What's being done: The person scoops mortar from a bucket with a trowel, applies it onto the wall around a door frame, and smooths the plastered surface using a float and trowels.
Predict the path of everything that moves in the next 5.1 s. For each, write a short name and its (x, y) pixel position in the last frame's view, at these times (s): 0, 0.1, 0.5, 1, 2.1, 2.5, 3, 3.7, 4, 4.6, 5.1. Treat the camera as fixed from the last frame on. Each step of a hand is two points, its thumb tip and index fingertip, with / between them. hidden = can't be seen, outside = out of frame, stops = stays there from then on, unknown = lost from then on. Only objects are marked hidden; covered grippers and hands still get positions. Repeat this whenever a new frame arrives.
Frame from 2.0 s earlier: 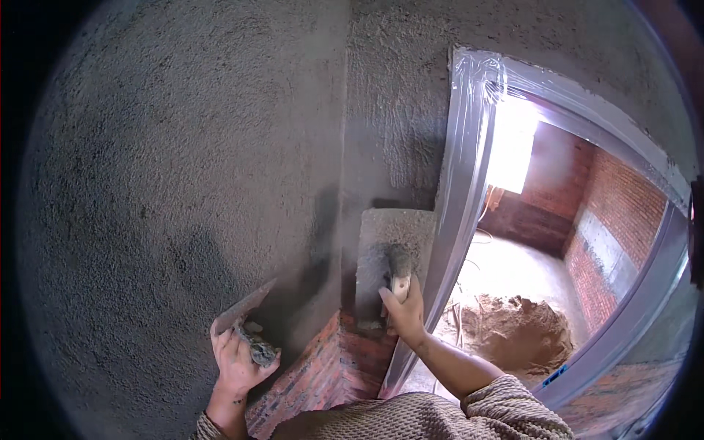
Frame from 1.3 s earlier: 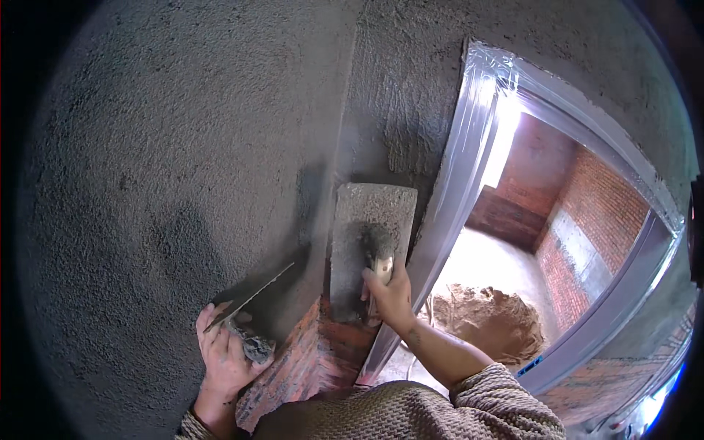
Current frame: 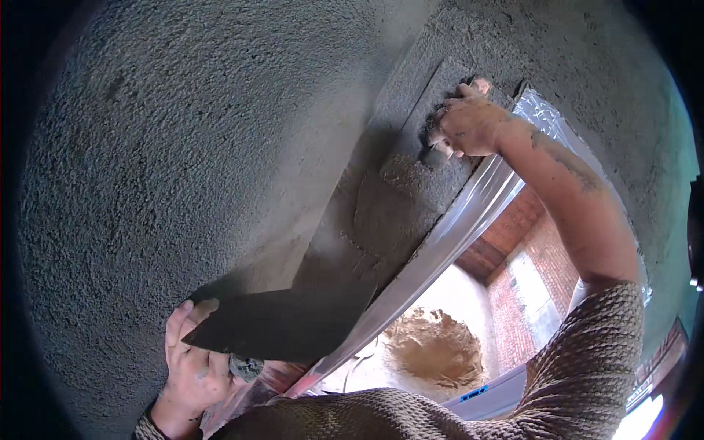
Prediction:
large rectangular plastering float: (442, 137) (447, 132) (472, 82) (525, 34) (458, 86) (527, 37) (484, 71) (442, 134) (441, 135) (487, 57) (526, 26)
steel trowel with wooden handle: (275, 327) (278, 329) (282, 337) (291, 338) (283, 333) (285, 333) (267, 324) (266, 325) (266, 327) (270, 339) (276, 333)
left hand: (250, 361)/(227, 330) (251, 363)/(230, 334) (248, 364)/(231, 335) (255, 368)/(236, 337) (253, 371)/(230, 339) (251, 372)/(231, 341) (251, 370)/(222, 353) (253, 367)/(219, 356) (250, 363)/(221, 353) (245, 361)/(219, 351) (250, 363)/(223, 361)
right hand: (457, 149)/(454, 148) (463, 141)/(457, 140) (507, 88)/(493, 80) (571, 49)/(549, 30) (486, 100)/(458, 87) (568, 42)/(543, 21) (513, 88)/(487, 73) (454, 157)/(437, 145) (453, 158)/(434, 150) (513, 72)/(489, 57) (550, 35)/(530, 19)

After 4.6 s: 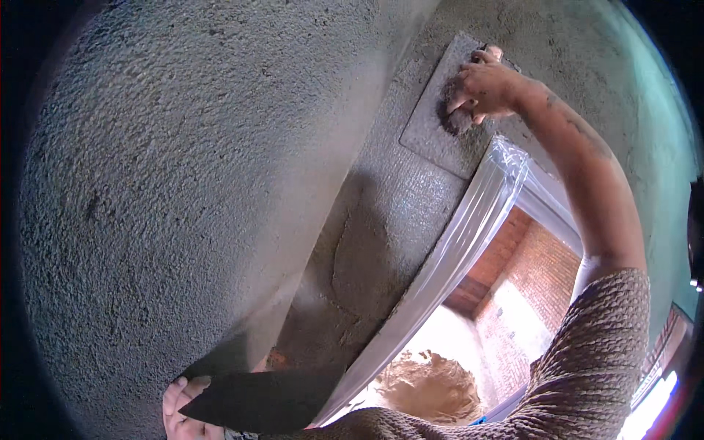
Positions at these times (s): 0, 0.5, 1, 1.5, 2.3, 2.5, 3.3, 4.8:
large rectangular plastering float: (453, 108) (491, 67) (525, 104) (457, 108) (521, 81) (505, 85) (320, 349) (294, 404)
steel trowel with wooden handle: (262, 400) (267, 396) (236, 364) (256, 383) (252, 385) (243, 378) (294, 393) (268, 379)
left hand: (239, 421)/(214, 413) (245, 423)/(219, 423) (242, 415)/(216, 400) (250, 416)/(225, 400) (238, 415)/(216, 393) (238, 412)/(215, 391) (303, 421)/(295, 421) (301, 433)/(299, 421)
right hand: (479, 120)/(455, 107) (515, 73)/(495, 59) (536, 83)/(545, 80) (468, 113)/(481, 97) (528, 85)/(541, 80) (521, 91)/(535, 88) (333, 367)/(350, 346) (305, 439)/(300, 418)

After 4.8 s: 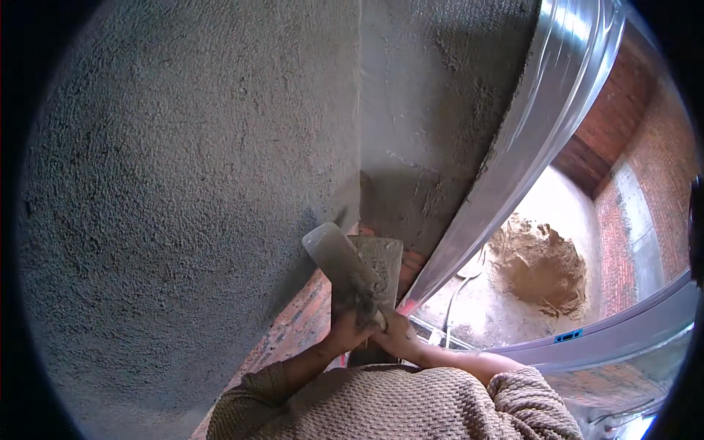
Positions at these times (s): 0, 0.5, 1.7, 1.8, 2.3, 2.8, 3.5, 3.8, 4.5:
large rectangular plastering float: (372, 288) (346, 298) (336, 309) (336, 309) (339, 310) (333, 308) (330, 321) (323, 349) (334, 363)
steel trowel with wooden handle: (341, 262) (395, 237) outside outside (455, 73) outside (394, 262) (414, 339) (397, 337)
left hand: (374, 325)/(375, 309) (350, 328)/(361, 315) (338, 330)/(349, 318) (337, 330)/(348, 318) (341, 329)/(352, 317) (334, 332)/(345, 319) (339, 338)/(341, 317) (325, 357)/(322, 340) (337, 374)/(331, 363)
right hand: (374, 334)/(373, 306) (416, 303)/(424, 282) (512, 55)/(519, 53) (529, 48)/(534, 44) (515, 152)/(529, 136) outside (449, 302)/(454, 290) (433, 353)/(438, 349) (404, 358)/(409, 357)

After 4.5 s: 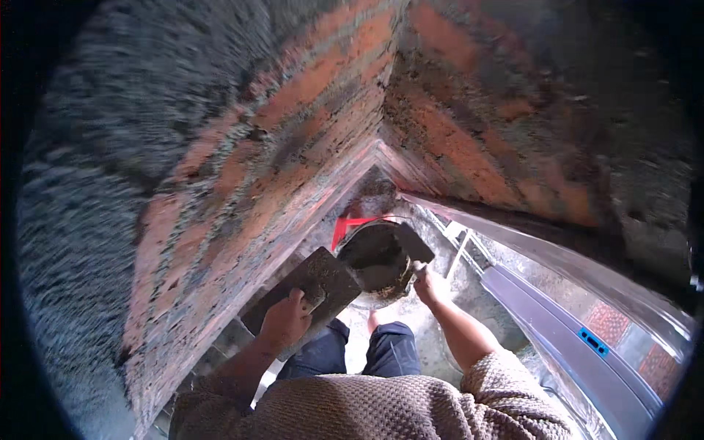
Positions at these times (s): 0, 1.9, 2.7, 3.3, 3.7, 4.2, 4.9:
large rectangular plastering float: (306, 299) (386, 294) hidden hidden (642, 261) (682, 289) (612, 250)
steel trowel with wooden handle: (414, 244) (549, 357) hidden hidden hidden hidden hidden
left hand: (309, 320)/(300, 299) (382, 343)/(410, 322) unknown
right hand: (415, 283)/(422, 280) (533, 436)/(555, 420) unknown

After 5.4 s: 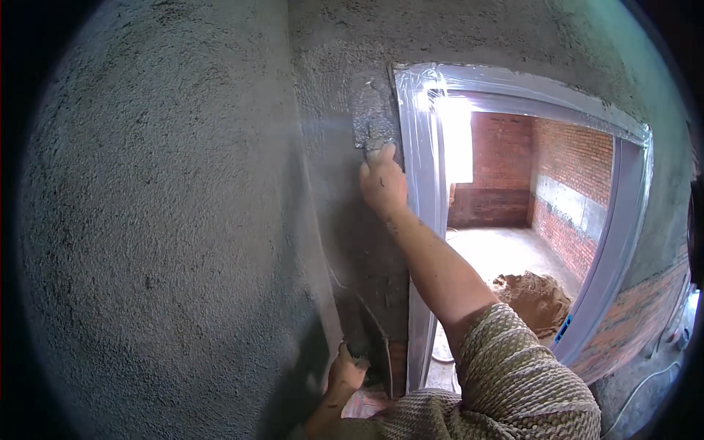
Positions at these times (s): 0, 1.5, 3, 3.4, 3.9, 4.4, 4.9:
large rectangular plastering float: (368, 343) (370, 347) (356, 351) (374, 362) (368, 351) (371, 345) (374, 358)
steel trowel with wooden handle: (373, 114) (376, 169) (423, 306) (384, 336) (386, 308) (403, 350) (424, 263)
left hand: (364, 361)/(350, 343) (367, 365)/(351, 343) (359, 373)/(355, 356) (366, 370)/(357, 354) (367, 363)/(363, 351) (369, 362)/(352, 349) (369, 371)/(352, 359)
right hand: (368, 166)/(382, 162) (375, 230)/(387, 222) (448, 357)/(449, 346) (421, 373)/(414, 361) (432, 351)/(426, 336) (430, 377)/(428, 388) (439, 312)/(426, 321)

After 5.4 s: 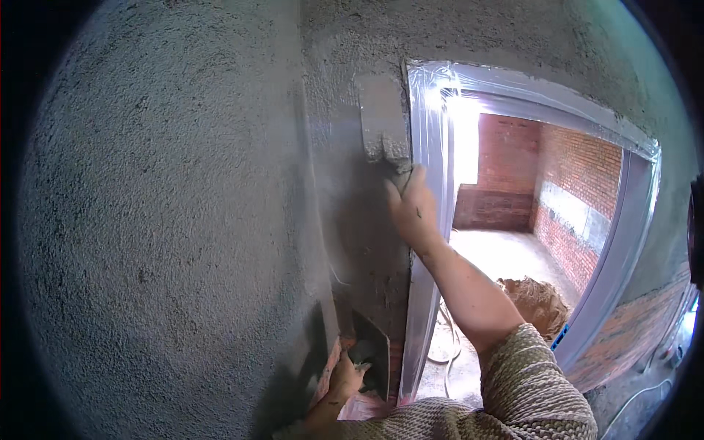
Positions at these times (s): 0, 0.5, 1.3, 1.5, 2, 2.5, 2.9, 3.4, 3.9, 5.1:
steel trowel with wooden handle: (384, 121) (388, 114) (384, 94) (376, 97) (385, 96) (390, 124) (383, 129) (371, 68) (359, 97) (369, 78)
right hand: (393, 185)/(407, 175) (378, 168)/(394, 166) (373, 133)/(389, 135) (369, 143)/(385, 144) (376, 135)/(388, 139) (379, 180)/(393, 175) (379, 190)/(392, 185) (438, 90)/(439, 81) (420, 104)/(419, 96) (432, 75)/(434, 71)

